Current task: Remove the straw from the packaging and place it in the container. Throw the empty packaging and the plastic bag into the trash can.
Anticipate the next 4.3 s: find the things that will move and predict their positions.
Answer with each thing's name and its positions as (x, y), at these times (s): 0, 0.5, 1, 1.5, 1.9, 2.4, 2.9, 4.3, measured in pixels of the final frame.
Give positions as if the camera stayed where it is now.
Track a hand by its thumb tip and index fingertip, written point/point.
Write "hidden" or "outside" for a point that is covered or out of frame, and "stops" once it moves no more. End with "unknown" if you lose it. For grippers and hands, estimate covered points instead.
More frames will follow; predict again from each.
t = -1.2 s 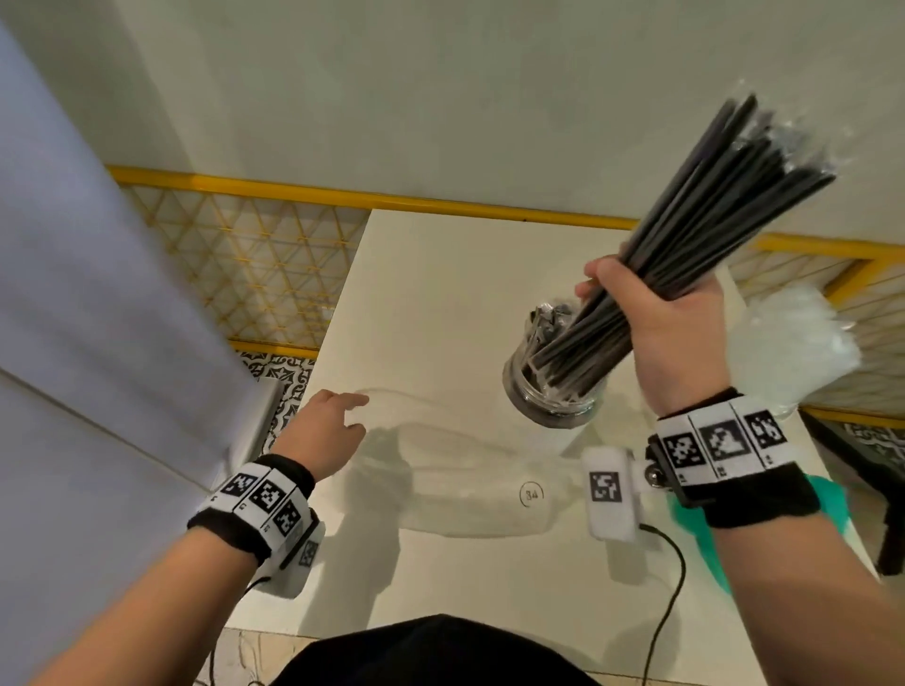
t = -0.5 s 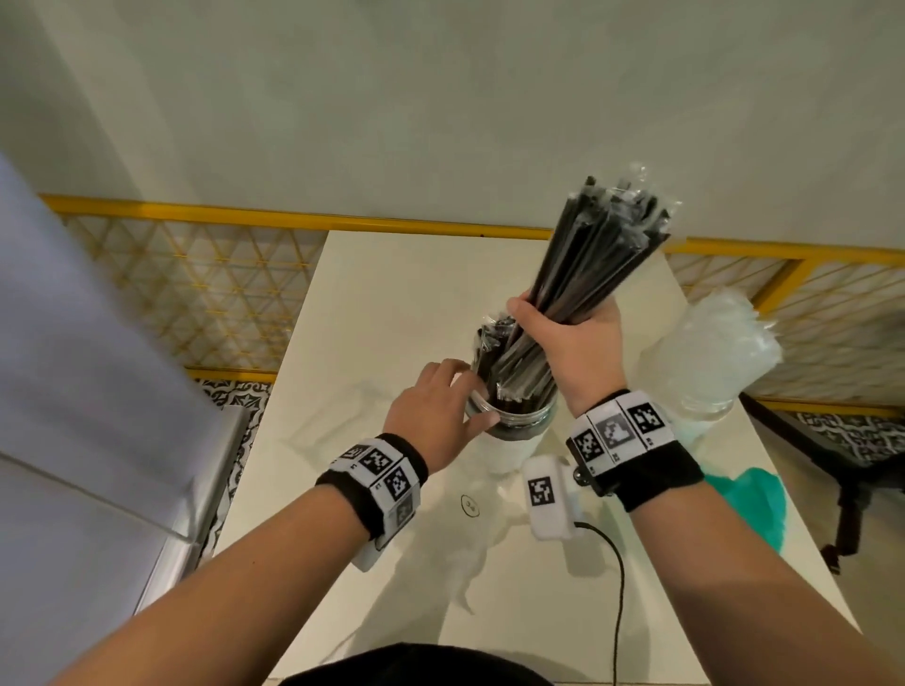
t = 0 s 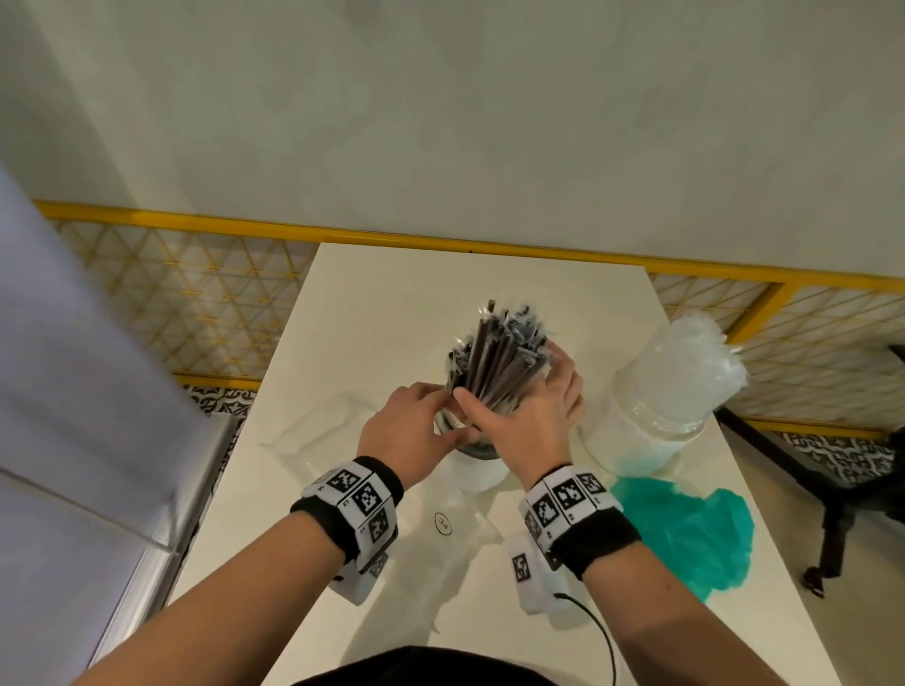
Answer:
clear plastic straw packaging: (403, 495) (403, 495) (403, 495) (403, 495) (403, 495) (403, 495) (403, 495) (488, 576)
left hand: (476, 427)/(460, 404) (502, 376)/(529, 309) (461, 389)/(485, 349) (477, 393)/(488, 379) (474, 449)/(462, 418) (470, 435)/(459, 417) (471, 434)/(467, 411) (479, 515)/(457, 526)
right hand: (456, 391)/(508, 356) (499, 367)/(505, 379) (521, 387)/(532, 348) (508, 387)/(507, 335) (510, 396)/(503, 363) (472, 405)/(463, 367) (514, 422)/(491, 403) (483, 526)/(484, 506)

